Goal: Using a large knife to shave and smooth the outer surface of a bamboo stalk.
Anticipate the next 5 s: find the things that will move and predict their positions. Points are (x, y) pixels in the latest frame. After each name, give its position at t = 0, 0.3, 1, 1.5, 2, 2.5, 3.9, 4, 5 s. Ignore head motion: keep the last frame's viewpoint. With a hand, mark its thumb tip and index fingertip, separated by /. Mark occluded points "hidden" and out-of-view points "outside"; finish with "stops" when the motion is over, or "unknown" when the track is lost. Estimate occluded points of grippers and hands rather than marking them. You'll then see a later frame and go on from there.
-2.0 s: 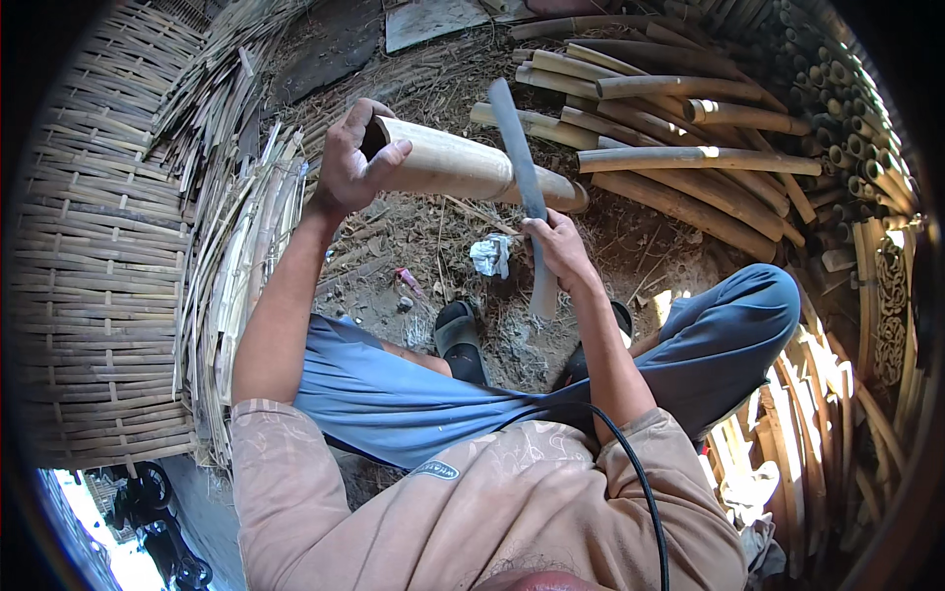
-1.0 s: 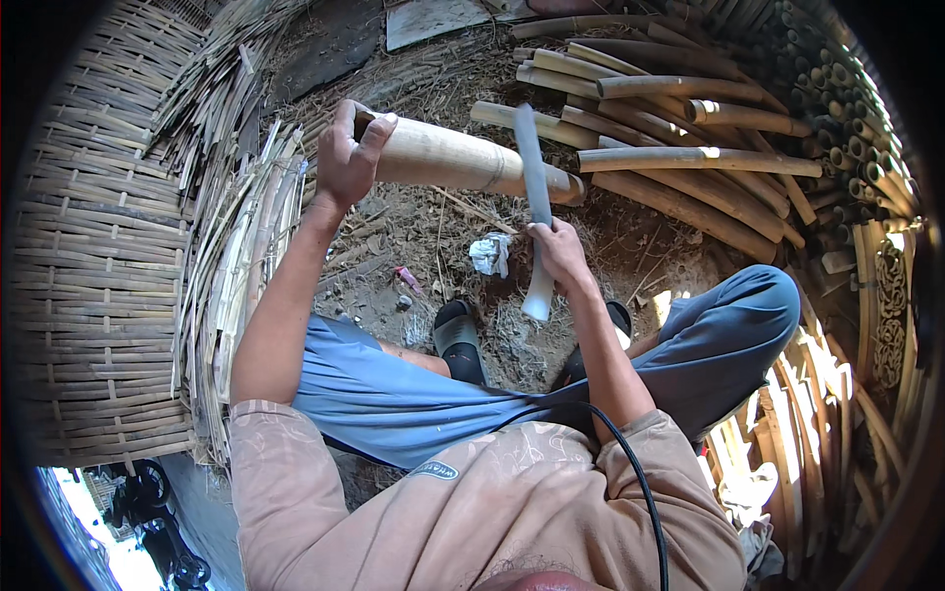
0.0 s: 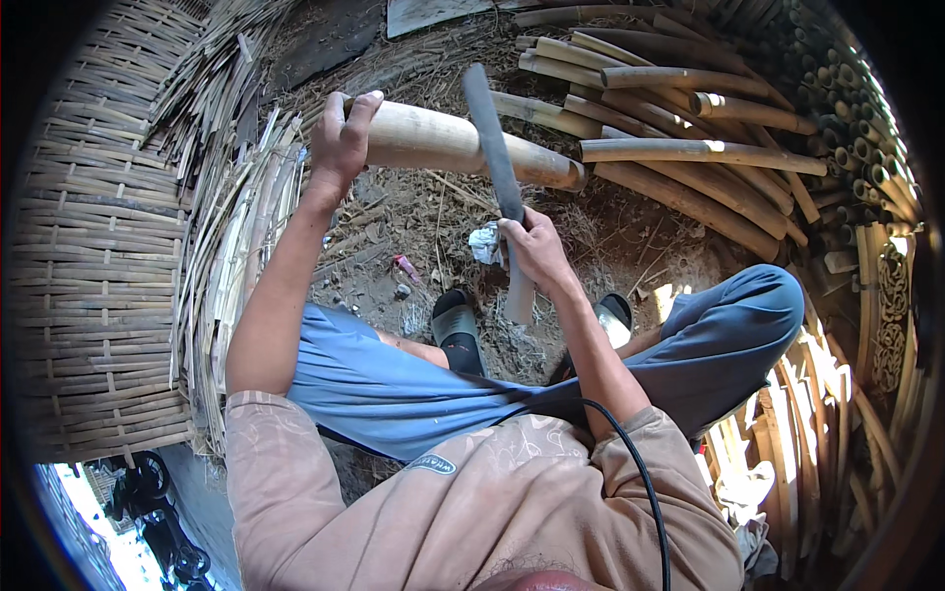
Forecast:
large knife: (506, 189) (534, 201) (504, 187) (526, 186) (538, 192) (538, 189) (521, 182) (534, 185) (531, 188)
left hand: (373, 96)/(366, 115) (374, 97)/(368, 115) (379, 95)/(366, 113) (397, 113)/(382, 110) (409, 127)/(395, 105) (415, 112)/(399, 91) (411, 120)/(391, 96) (410, 123)/(391, 98) (412, 150)/(406, 104)
right hand: (510, 220)/(510, 229) (521, 217)/(520, 227) (508, 219)/(502, 228) (529, 211)/(521, 222) (535, 210)/(530, 220) (537, 216)/(534, 224) (525, 213)/(520, 220) (535, 210)/(528, 219) (535, 214)/(532, 223)

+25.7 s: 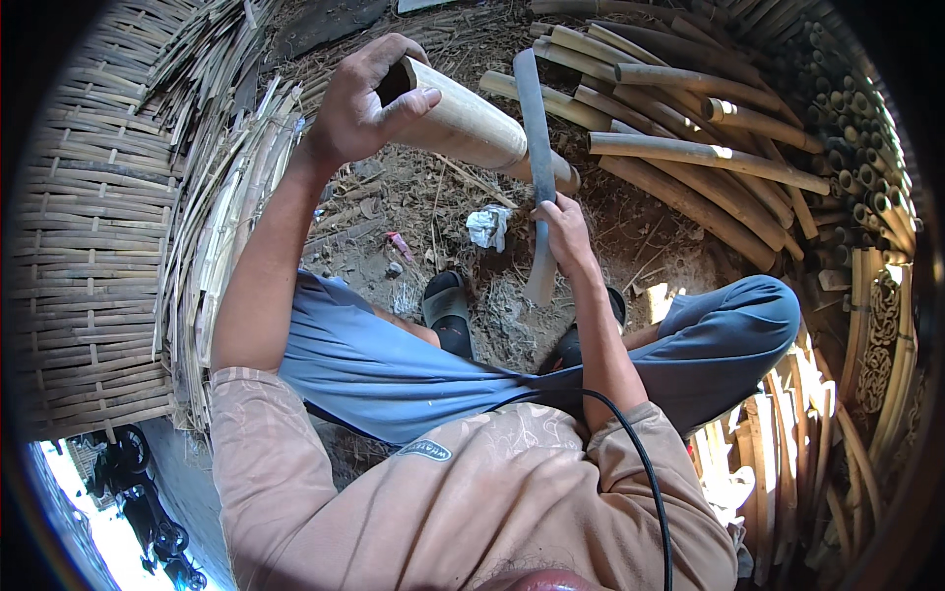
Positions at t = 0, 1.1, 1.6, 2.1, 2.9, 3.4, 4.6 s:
thick pale bamboo stalk: hidden (470, 125) (473, 123) (472, 125) (473, 124) (486, 133) (522, 141)
large knife: (542, 174) (540, 173) (544, 174) (541, 175) (542, 168) (558, 208) (559, 227)
right hand: (540, 207)/(536, 217) (539, 207)/(534, 217) (539, 206)/(534, 216) (539, 207)/(534, 218) (537, 205)/(536, 209) (550, 257)/(545, 251) (546, 279)/(543, 273)

